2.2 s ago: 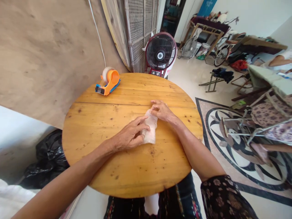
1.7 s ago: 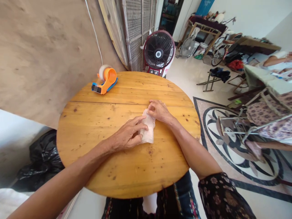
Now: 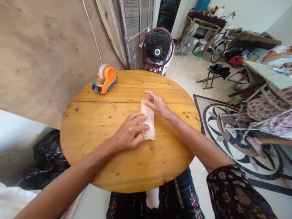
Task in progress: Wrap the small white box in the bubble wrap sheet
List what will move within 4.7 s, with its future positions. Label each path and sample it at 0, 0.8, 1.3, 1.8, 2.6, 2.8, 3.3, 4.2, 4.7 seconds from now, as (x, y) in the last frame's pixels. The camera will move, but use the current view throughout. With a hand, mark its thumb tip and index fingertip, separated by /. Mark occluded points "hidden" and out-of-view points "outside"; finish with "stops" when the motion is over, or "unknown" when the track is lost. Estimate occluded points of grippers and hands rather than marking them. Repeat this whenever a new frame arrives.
small white box in bubble wrap: (148, 121) (149, 123) (147, 128) (145, 131) (145, 131) (144, 131) (144, 130) (149, 135) (147, 135)
left hand: (142, 132)/(149, 130) (142, 131)/(148, 129) (141, 131)/(149, 129) (141, 131)/(143, 134) (144, 137)/(146, 136) (144, 137)/(147, 135) (144, 137)/(142, 137) (142, 137)/(144, 138) (140, 141)/(147, 136)
right hand: (144, 102)/(143, 93) (145, 107)/(141, 96) (148, 120)/(144, 107) (146, 129)/(145, 116) (146, 129)/(146, 114) (145, 131)/(143, 117) (147, 140)/(144, 122) (157, 147)/(152, 133) (155, 137)/(146, 132)

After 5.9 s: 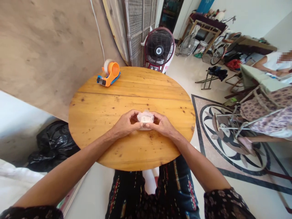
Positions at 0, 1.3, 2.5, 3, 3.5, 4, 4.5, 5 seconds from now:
left hand: (144, 124)/(142, 117) (146, 121)/(141, 105) (146, 121)/(143, 104) (146, 121)/(144, 105) (144, 119)/(144, 107) (145, 119)/(143, 108) (145, 120)/(146, 117) (145, 120)/(145, 118)
right hand: (146, 125)/(145, 115) (146, 122)/(149, 107) (149, 111)/(147, 114) (148, 117)/(146, 122) (144, 124)/(142, 121) (144, 135)/(144, 121) (150, 127)/(148, 116) (149, 132)/(146, 120)

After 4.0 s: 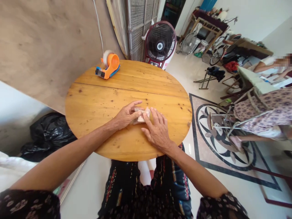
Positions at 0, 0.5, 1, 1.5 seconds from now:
left hand: (144, 112)/(142, 102) (144, 113)/(145, 111) stops
right hand: (142, 128)/(143, 114) (149, 120)/(147, 109) (147, 125)/(145, 114) (143, 121)/(146, 104)

